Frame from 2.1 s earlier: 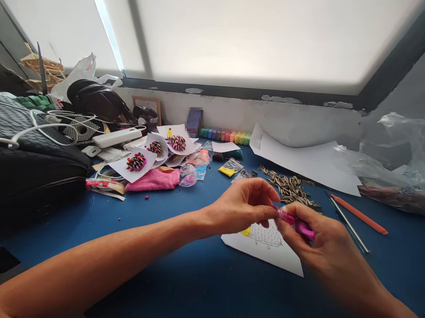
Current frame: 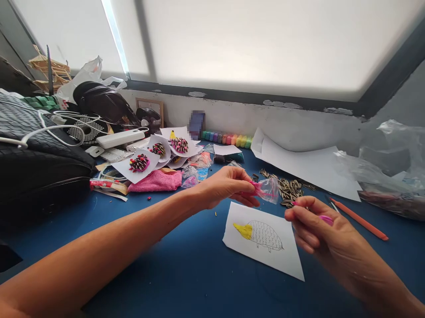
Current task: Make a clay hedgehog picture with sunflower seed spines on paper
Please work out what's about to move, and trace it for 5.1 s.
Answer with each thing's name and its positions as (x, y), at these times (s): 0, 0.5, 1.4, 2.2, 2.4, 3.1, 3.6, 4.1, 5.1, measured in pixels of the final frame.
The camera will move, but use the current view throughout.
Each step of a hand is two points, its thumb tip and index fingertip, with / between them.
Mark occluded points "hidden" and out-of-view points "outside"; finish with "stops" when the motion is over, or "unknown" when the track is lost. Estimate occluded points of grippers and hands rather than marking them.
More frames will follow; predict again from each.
magenta clay lump: (325, 220) (324, 221) (317, 225) (304, 230) (308, 225) (289, 220) (279, 216) (269, 213) (274, 217)
small clear bag with pink clay: (267, 189) (271, 197) (276, 202) (262, 204) (240, 179) (215, 175) stops
left hand: (263, 192)/(252, 188) (265, 197)/(265, 192) (276, 204)/(275, 205) (259, 191)/(258, 190) (234, 170)/(238, 171) (302, 229)/(290, 216) (300, 213)/(294, 224) (290, 225)/(279, 229) (280, 225)/(271, 226)
right hand: (292, 204)/(292, 212) (289, 203)/(301, 225) (281, 208)/(282, 221) (273, 214)/(281, 236) (290, 210)/(284, 217) (271, 225)/(271, 214) (278, 216)/(271, 210) (273, 212)/(270, 218) (280, 208)/(275, 219)

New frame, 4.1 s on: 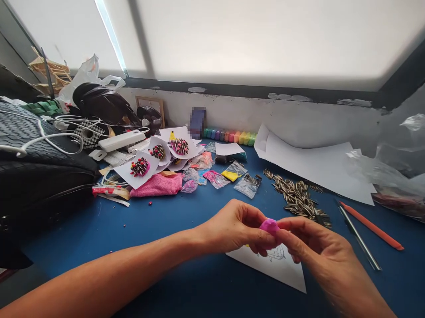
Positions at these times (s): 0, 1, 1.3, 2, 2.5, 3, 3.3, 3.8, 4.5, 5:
magenta clay lump: (270, 227) (275, 230) (273, 235) (272, 224) (271, 240) (272, 250) (277, 245) (278, 238) (277, 238) (276, 228)
left hand: (291, 243)/(279, 244) (281, 240)/(272, 238) (276, 242)/(270, 241) (284, 214)/(280, 229) (289, 228)/(281, 242) (286, 252)/(281, 257) (293, 235)/(285, 251) (292, 221)/(282, 243) (287, 230)/(275, 234) (287, 221)/(279, 228)
right hand: (273, 228)/(271, 230) (281, 222)/(277, 231) (276, 224)/(275, 226) (283, 224)/(277, 222) (275, 234)/(266, 218) (270, 237)/(270, 238) (274, 227)/(271, 229) (282, 222)/(273, 218) (278, 229)/(270, 221) (277, 230)/(273, 214)

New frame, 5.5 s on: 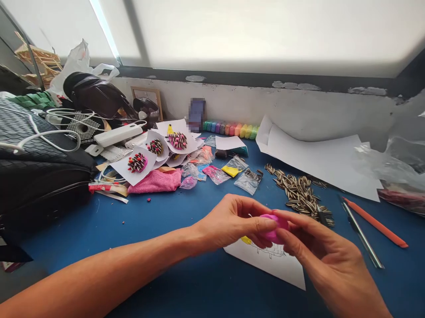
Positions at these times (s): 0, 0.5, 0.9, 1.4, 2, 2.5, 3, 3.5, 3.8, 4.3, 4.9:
magenta clay lump: (273, 228) (270, 223) (271, 225) (273, 233) (268, 230) (272, 223) (275, 226) (270, 229) (266, 231) (275, 239) (272, 235)
left hand: (290, 222)/(283, 226) (280, 212)/(275, 221) (283, 238)/(275, 221) (283, 244)/(272, 229) (292, 233)/(272, 227) (285, 231)/(271, 222) (285, 225)/(274, 226) (281, 218)/(269, 226) (274, 219)/(271, 228) (281, 235)/(277, 234) (282, 229)/(273, 227)
right hand: (275, 229)/(269, 213) (283, 225)/(272, 215) (279, 223)/(276, 243) (278, 222)/(271, 230) (275, 230)/(262, 216) (275, 227)/(274, 238) (266, 233)/(266, 240) (275, 227)/(275, 245) (275, 227)/(268, 233) (283, 222)/(279, 244) (273, 231)/(269, 234)

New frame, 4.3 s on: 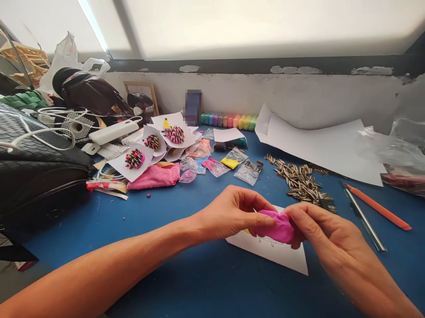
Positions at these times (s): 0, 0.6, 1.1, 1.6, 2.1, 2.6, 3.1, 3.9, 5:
magenta clay lump: (276, 227) (274, 223) (275, 228) (278, 220) (281, 229) (280, 226) (280, 227) (269, 214) (267, 227)
left hand: (283, 223)/(278, 222) (283, 217)/(274, 216) (284, 209)/(272, 211) (287, 228)/(274, 232) (291, 224)/(276, 239) (292, 217)/(278, 228) (298, 235)/(274, 236) (283, 209)/(270, 221) (242, 222)/(255, 208)
right hand: (284, 210)/(281, 232) (274, 219)/(270, 223) (275, 216)/(276, 237) (279, 211)/(268, 213) (275, 215)/(268, 225) (283, 210)/(271, 215) (284, 209)/(275, 216) (278, 215)/(276, 229) (271, 224)/(279, 236)

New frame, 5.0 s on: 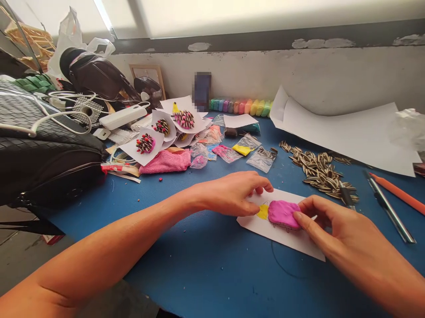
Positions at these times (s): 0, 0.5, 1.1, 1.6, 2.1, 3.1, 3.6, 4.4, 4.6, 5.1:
left hand: (257, 209)/(271, 195) (265, 209)/(281, 201) (255, 221)/(280, 202) (254, 219)/(282, 209) (253, 219)/(281, 210) (258, 224)/(267, 207) (261, 225)/(273, 205) (268, 229)/(279, 200) stops
right hand: (291, 210)/(296, 223) (295, 212)/(291, 220) (292, 238)/(278, 219) (291, 248)/(272, 223) (280, 246)/(265, 219) (288, 233)/(278, 218) (280, 222)/(274, 203) (301, 202)/(300, 210) (299, 205)/(293, 212) (278, 209)/(290, 212)

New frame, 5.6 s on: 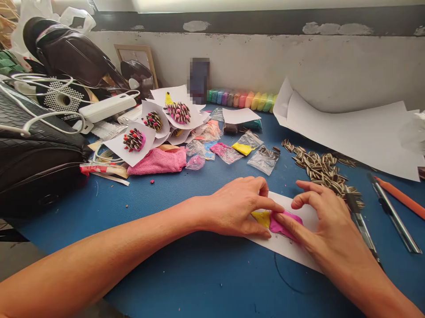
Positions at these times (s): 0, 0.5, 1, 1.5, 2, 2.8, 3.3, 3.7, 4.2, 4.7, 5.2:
magenta clay lump: (286, 223) (288, 225) (287, 223) (288, 222) (286, 220) (292, 219) (290, 218) (294, 220) (291, 219) stops
left hand: (269, 237)/(284, 215) (269, 239)/(283, 202) (264, 251)/(276, 220) (271, 260)/(284, 222) (268, 252)/(279, 219) (276, 246)/(289, 200) (277, 246)/(285, 209) (277, 248)/(282, 210) (276, 245)/(287, 203) (276, 246)/(284, 204) (275, 247)/(280, 209)
right hand: (280, 211)/(291, 210) (295, 214)/(289, 212) (292, 238)/(281, 218) (291, 234)/(280, 214) (291, 231)/(279, 211) (303, 236)/(288, 213) (297, 227)/(285, 208) (308, 219)/(296, 204) (300, 235)/(285, 217) (295, 236)/(284, 215) (299, 231)/(286, 212)

